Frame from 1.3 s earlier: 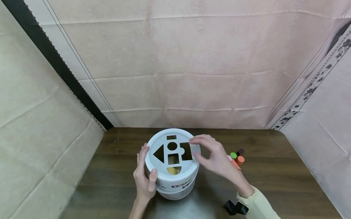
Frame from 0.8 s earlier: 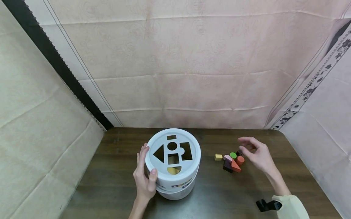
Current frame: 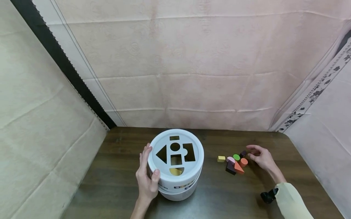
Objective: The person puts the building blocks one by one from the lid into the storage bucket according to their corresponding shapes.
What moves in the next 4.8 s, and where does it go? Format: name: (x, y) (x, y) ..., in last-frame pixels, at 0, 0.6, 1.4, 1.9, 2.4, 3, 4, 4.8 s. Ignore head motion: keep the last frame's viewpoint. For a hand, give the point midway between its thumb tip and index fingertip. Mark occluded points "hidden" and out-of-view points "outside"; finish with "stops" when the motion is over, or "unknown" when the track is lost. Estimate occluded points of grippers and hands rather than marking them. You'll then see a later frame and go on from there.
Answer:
small dark purple rectangular block: (243, 155) (243, 154) (244, 155) (245, 153) (239, 146) (224, 139) (188, 132) (175, 135)
right hand: (247, 152) (245, 153) (245, 155) (246, 154) (240, 147) (225, 141) (189, 133) (177, 136)

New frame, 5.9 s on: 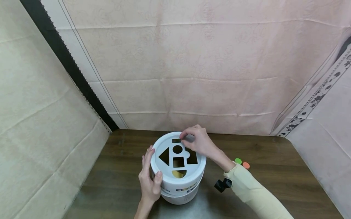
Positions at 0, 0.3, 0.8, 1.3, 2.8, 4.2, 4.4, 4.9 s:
orange cylinder block: (246, 165) (246, 165) (246, 165) (246, 165) (246, 166) (247, 161) (244, 160) (240, 156)
right hand: (180, 141) (201, 132) (242, 148) (249, 162) (245, 166) (245, 162) (243, 160) (239, 156)

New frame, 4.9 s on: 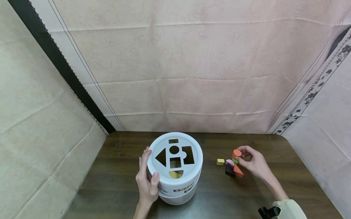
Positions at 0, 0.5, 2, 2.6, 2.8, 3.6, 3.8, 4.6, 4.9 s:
orange cylinder block: (236, 155) (232, 151) (200, 143) (186, 144) (183, 145) (175, 146) stops
right hand: (235, 155) (231, 153) (199, 145) (185, 145) (182, 146) (174, 147) stops

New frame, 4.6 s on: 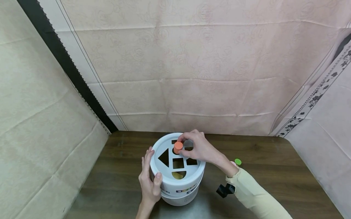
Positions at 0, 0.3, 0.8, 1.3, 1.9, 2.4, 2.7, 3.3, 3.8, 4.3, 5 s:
right hand: (177, 149) (177, 149) (179, 148) (204, 141) (236, 147) (242, 155) (242, 157) (241, 160) (239, 162) stops

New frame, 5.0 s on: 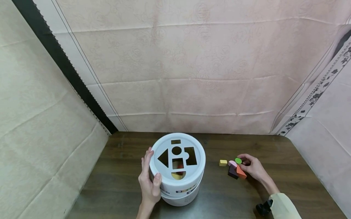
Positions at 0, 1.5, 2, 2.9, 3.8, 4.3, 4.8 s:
green cylinder block: (238, 161) (236, 154) (232, 150) (218, 144) (194, 144) (184, 145) (179, 147)
right hand: (237, 162) (236, 153) (232, 149) (219, 144) (194, 145) (184, 146) (179, 147)

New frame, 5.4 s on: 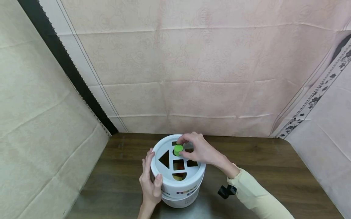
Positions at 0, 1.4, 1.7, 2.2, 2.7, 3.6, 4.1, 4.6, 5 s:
orange triangular block: (240, 175) (240, 175) (240, 175) (240, 174) (241, 175) (240, 174) (241, 175) (241, 170) (235, 163)
right hand: (178, 150) (241, 166) (241, 170) (238, 172) (241, 174) (238, 175) (239, 175) (240, 170) (236, 162)

